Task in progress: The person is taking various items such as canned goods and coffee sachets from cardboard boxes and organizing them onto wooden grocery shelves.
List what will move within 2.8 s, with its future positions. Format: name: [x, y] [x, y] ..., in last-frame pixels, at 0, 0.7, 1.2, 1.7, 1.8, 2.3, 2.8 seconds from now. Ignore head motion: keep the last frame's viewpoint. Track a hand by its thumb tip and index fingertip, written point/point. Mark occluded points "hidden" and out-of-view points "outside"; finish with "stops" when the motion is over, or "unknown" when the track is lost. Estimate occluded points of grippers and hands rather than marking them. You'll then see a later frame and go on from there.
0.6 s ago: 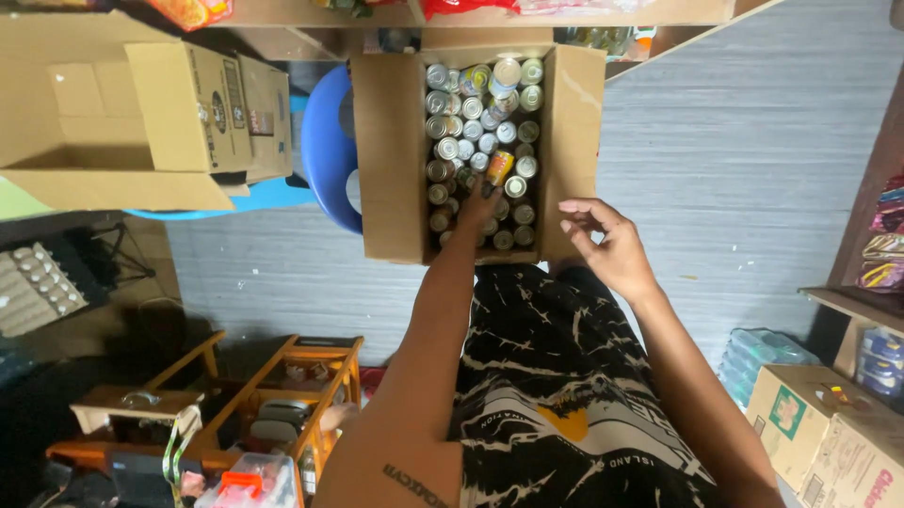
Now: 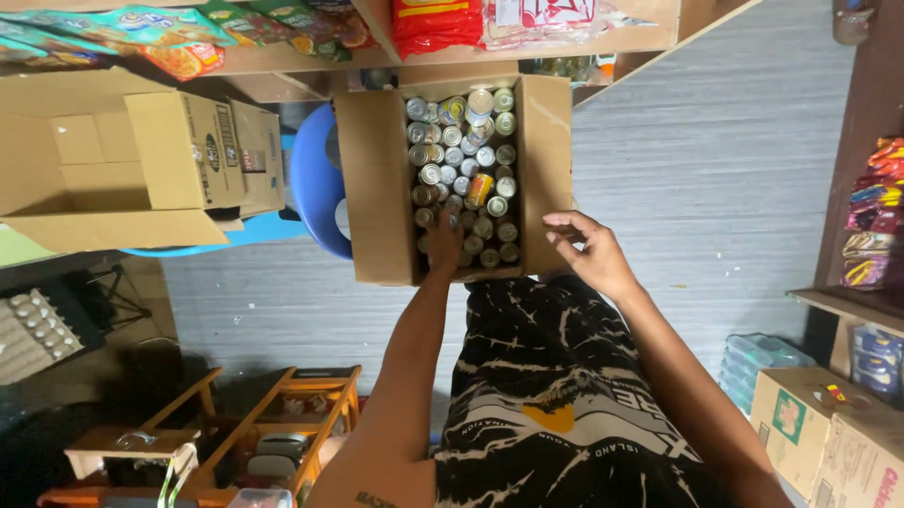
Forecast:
green Fresca tuna can: hidden [579, 211] [639, 196] [672, 185] [681, 180] [723, 175] hidden
left hand: [462, 225]/[451, 206] [544, 225]/[549, 186] [615, 181]/[624, 146] [663, 200]/[657, 136] [668, 193]/[668, 120] [714, 178]/[730, 107] unknown
right hand: [551, 238]/[545, 219] [618, 215]/[605, 183] [650, 237]/[667, 212] [672, 224]/[699, 190] [685, 220]/[714, 186] [720, 216]/[755, 176] [749, 206]/[792, 154]

